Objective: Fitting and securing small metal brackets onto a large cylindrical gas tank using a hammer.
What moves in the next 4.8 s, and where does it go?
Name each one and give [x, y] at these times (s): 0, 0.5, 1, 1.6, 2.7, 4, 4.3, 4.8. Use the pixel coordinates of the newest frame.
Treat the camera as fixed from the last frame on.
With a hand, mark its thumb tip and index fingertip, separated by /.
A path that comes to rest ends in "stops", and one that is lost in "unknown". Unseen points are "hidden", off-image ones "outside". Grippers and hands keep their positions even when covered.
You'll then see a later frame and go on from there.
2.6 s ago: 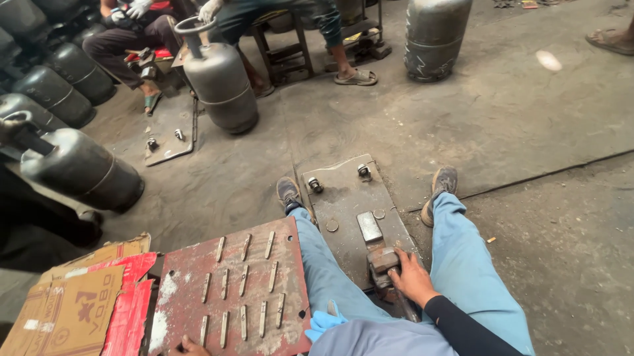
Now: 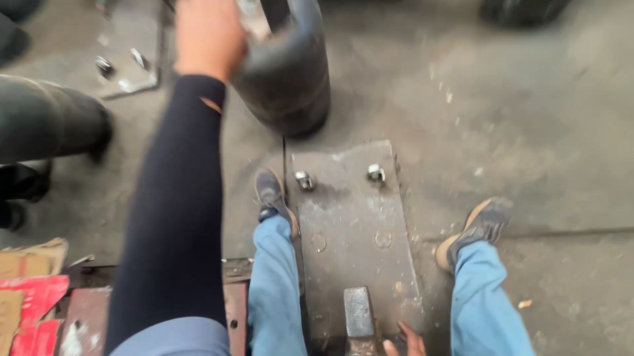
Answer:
grey gas cylinder with chalk numbers: [280, 64] [300, 74] [324, 149] [337, 196] stops
hammer with reddish handle: outside outside outside outside outside outside [359, 337] outside
small steel number punch: outside outside outside outside outside [346, 305] [335, 311] outside
left hand: [256, 45]/[238, 18] [297, 45]/[287, 47] [391, 184]/[363, 180] [297, 258]/[296, 253] outside/[270, 346] [344, 314]/[341, 306] [325, 327]/[326, 318] outside
right hand: [390, 337]/[405, 319] [418, 325]/[423, 303] [434, 188]/[414, 198] [398, 239]/[393, 242] [403, 336]/[415, 334] outside outside outside

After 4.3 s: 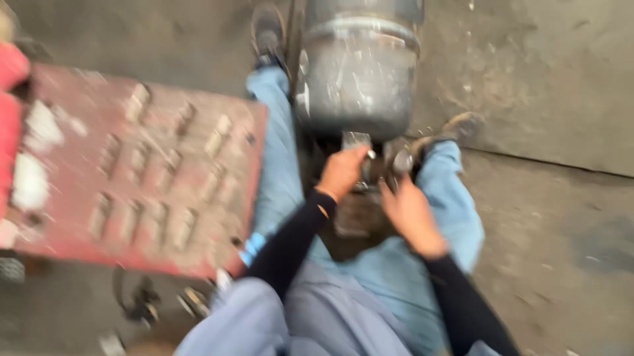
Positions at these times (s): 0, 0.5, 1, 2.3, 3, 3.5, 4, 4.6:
grey gas cylinder with chalk numbers: [359, 69] [359, 69] [359, 69] [376, 77] [358, 82] [357, 62] [364, 53] [368, 68]
hammer with reddish handle: [396, 170] [387, 208] [408, 214] [364, 215] [364, 215] [364, 215] [364, 215] [375, 214]
small steel number punch: [369, 155] [234, 209] stops
small steel number punch: [185, 228] [185, 228] [383, 143] [208, 202] stops
left hand: [360, 163]/[364, 155] [212, 232]/[198, 216] [391, 150]/[389, 141] [323, 138]/[319, 135] [365, 141]/[342, 145] [368, 141]/[346, 149] [365, 150]/[345, 148] [239, 133]/[235, 124]
right hand: [380, 202]/[393, 191] [381, 222]/[395, 215] [400, 221]/[404, 225] [379, 136]/[384, 146] [384, 153]/[370, 161] [383, 151]/[377, 164] [385, 166]/[391, 167] [371, 212]/[371, 217]

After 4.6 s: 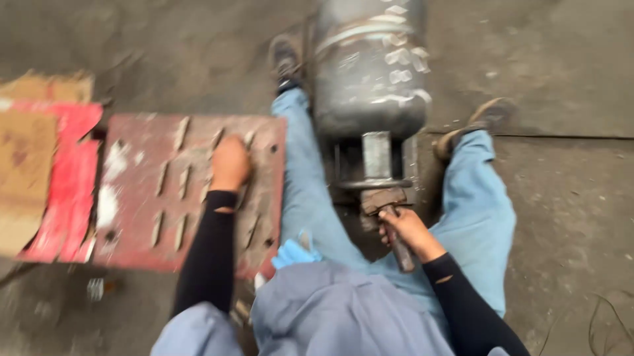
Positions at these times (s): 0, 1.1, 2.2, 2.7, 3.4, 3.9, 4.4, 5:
hammer with reddish handle: [387, 212] [535, 166] [441, 182] [405, 145] [400, 178] [464, 136] [399, 161] [400, 178]
small steel number punch: [247, 141] [387, 132] [244, 123] stops
small steel number punch: [216, 138] [216, 138] [392, 125] [381, 139] [209, 114] stops
small steel number punch: [184, 182] [184, 182] [184, 182] [184, 182] [301, 146] [389, 119] [296, 130] [182, 144]
small steel number punch: [157, 228] [157, 228] [157, 228] [157, 228] [157, 228] [157, 228] [157, 228] [153, 197]
left hand: [249, 147]/[245, 140] [381, 136]/[386, 128] [398, 127]/[399, 116] [372, 139]/[375, 127] [248, 152]/[242, 142] [386, 129]/[389, 116] [274, 120]/[271, 103] [147, 206]/[142, 204]
right hand: [385, 211]/[387, 217] [458, 159]/[460, 150] [426, 195]/[435, 197] [401, 176]/[410, 169] [394, 195]/[407, 192] [443, 165]/[448, 173] [395, 184]/[408, 179] [394, 196]/[408, 191]

